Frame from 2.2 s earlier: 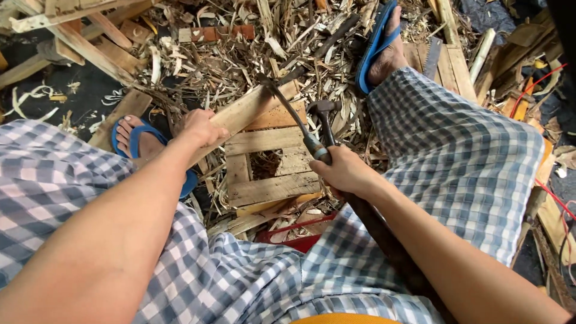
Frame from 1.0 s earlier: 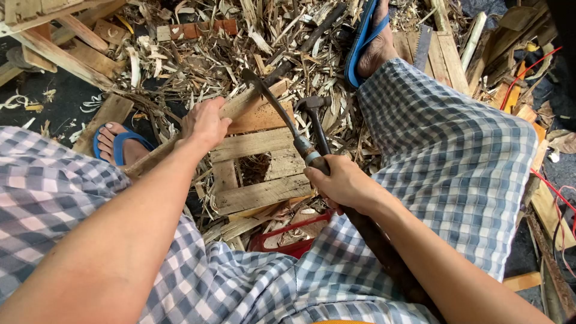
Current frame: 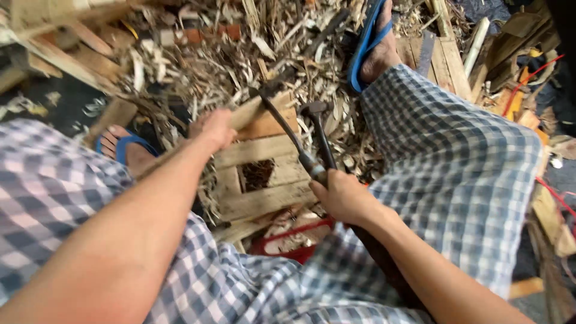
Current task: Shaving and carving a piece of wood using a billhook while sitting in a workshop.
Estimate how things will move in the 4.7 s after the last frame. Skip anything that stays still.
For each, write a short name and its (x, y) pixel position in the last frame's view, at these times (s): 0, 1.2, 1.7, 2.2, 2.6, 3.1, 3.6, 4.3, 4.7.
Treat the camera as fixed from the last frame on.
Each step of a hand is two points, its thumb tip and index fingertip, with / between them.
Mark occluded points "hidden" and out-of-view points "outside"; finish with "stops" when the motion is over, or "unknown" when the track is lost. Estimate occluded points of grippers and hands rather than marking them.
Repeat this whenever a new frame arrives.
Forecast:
long-handled billhook: (317, 171) (309, 170) (322, 98) (311, 164) (308, 155) (310, 170) (369, 62) (350, 73) (311, 174)
notched wooden plank: (221, 126) (221, 129) (219, 129) (216, 129) (214, 129) (214, 132) (214, 131) (217, 134) (214, 137)
left hand: (228, 128)/(227, 126) (232, 135)/(217, 115) (236, 133)/(222, 115) (236, 127)/(220, 110) (230, 123)/(216, 121) (232, 137)/(216, 121) (231, 137)/(214, 118) (229, 142)/(221, 123) (231, 139)/(217, 124)
right hand: (304, 192)/(321, 198) (317, 175)/(323, 157) (314, 132)/(319, 149) (301, 183)/(319, 190) (297, 179)/(312, 183) (304, 193)/(319, 196) (340, 110)/(345, 127) (328, 115)/(326, 131) (303, 188)/(318, 197)

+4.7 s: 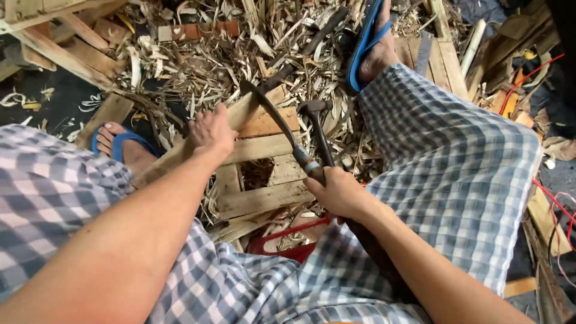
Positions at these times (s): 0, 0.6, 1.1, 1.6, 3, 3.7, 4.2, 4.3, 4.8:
long-handled billhook: (312, 168) (321, 159) (359, 172) (342, 190) (349, 181) (314, 174) (313, 174) (316, 149) (310, 177)
notched wooden plank: (214, 131) (229, 118) (209, 134) (200, 137) (212, 97) (221, 122) (217, 128) (219, 125) (218, 133)
left hand: (232, 134)/(217, 118) (246, 125)/(226, 110) (232, 131)/(206, 121) (216, 127)/(190, 121) (230, 98)/(207, 86) (227, 132)/(216, 117) (231, 140)/(219, 121) stops
right hand: (304, 182)/(319, 191) (318, 174)/(324, 188) (358, 174)/(359, 197) (338, 195)/(345, 212) (349, 187)/(352, 202) (316, 191)/(321, 194) (313, 190)/(321, 197) (312, 179)/(320, 184) (306, 195)/(319, 204)

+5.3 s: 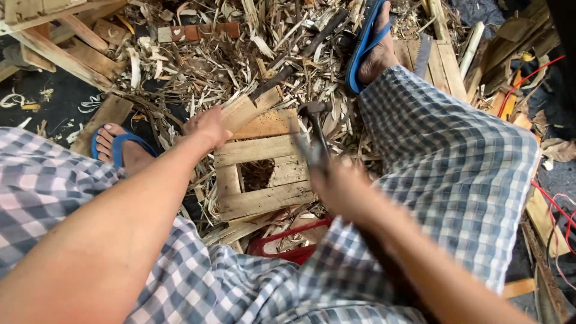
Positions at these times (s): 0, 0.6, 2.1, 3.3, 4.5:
long-handled billhook: (317, 157) (315, 170) (317, 175) (319, 172) (318, 177)
right hand: (309, 172)/(321, 182) (314, 189)/(321, 198) (317, 191)/(323, 202) (315, 185)/(328, 199) (310, 183)/(324, 193)

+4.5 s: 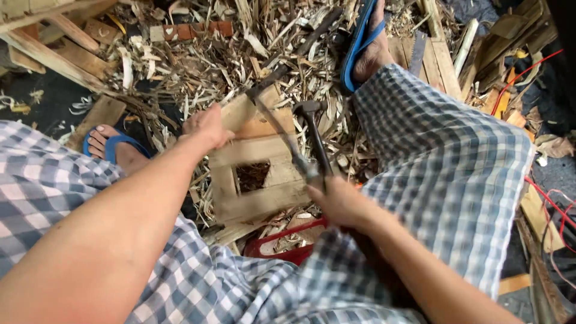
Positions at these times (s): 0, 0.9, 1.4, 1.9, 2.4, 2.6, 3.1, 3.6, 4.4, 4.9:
long-handled billhook: (313, 176) (315, 159) (315, 172) (322, 143) (317, 145) (318, 148) (320, 155) (314, 164) (328, 106) (314, 167)
left hand: (229, 133)/(216, 119) (227, 111)/(217, 117) (232, 125)/(218, 113) (227, 120)/(224, 115) (237, 127)/(224, 119) (232, 113)/(224, 118) (226, 114)/(224, 119) (227, 123)/(224, 118) (224, 125)/(222, 113) (228, 116)/(225, 123)
right hand: (305, 181)/(320, 191) (308, 174)/(320, 193) (304, 192)/(322, 204) (317, 159)/(331, 180) (317, 160)/(326, 182) (312, 167)/(322, 184) (318, 170)/(328, 191) (311, 178)/(322, 197) (326, 132)/(333, 137) (311, 182)/(320, 195)

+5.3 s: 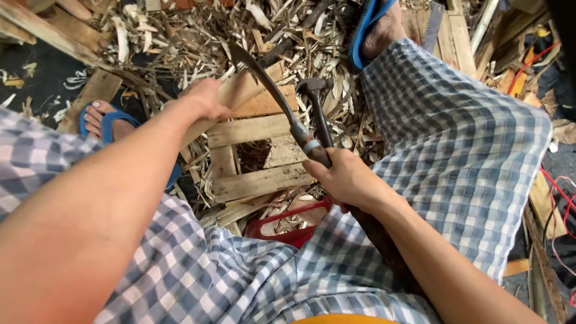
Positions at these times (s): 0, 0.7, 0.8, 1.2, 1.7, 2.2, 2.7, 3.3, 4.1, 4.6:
long-handled billhook: (312, 148) (313, 163) (313, 158) (313, 156) (311, 147) (530, 146) (409, 161) (384, 164) (371, 165) (412, 130)
notched wooden plank: (220, 101) (218, 106) (219, 102) (223, 100) (222, 100) (209, 25) outside (121, 3) (146, 22) (223, 65)
left hand: (229, 120)/(218, 98) (230, 116)/(223, 97) (229, 112)/(223, 93) (231, 122)/(220, 102) (237, 116)/(225, 97) (241, 16)/outside outside outside outside (228, 73)/(233, 60)
right hand: (307, 166)/(319, 179) (298, 177)/(316, 185) (301, 174)/(318, 187) (307, 172)/(321, 185) (309, 165)/(317, 180) (565, 168)/(516, 208) (421, 177)/(405, 208) (389, 178)/(380, 206) (381, 177)/(363, 202) (398, 165)/(392, 172)

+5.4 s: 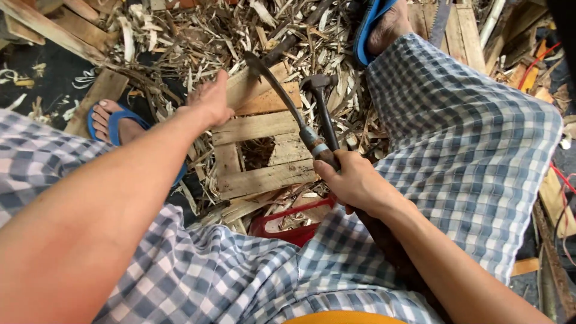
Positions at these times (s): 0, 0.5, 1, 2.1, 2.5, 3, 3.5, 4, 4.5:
long-handled billhook: (320, 151) (320, 160) (321, 148) (319, 153) (321, 156) outside (323, 143) (323, 155) (322, 157)
notched wooden plank: (223, 97) (206, 105) (206, 110) (221, 102) (213, 104) (214, 104) (221, 101) stops
left hand: (234, 116)/(222, 85) (227, 88)/(223, 103) (227, 108)/(222, 98) (238, 120)/(225, 94) (233, 119)/(224, 98) (227, 118)/(217, 95) (238, 114)/(227, 91) (235, 105)/(227, 89) (238, 119)/(228, 95)
right hand: (319, 164)/(326, 177) (320, 172)/(328, 182) (322, 147)/(327, 128) (314, 169)/(328, 181) (316, 167)/(326, 184) (353, 40)/(364, 49) (311, 161)/(323, 178) (311, 178)/(333, 190) (317, 168)/(331, 184)

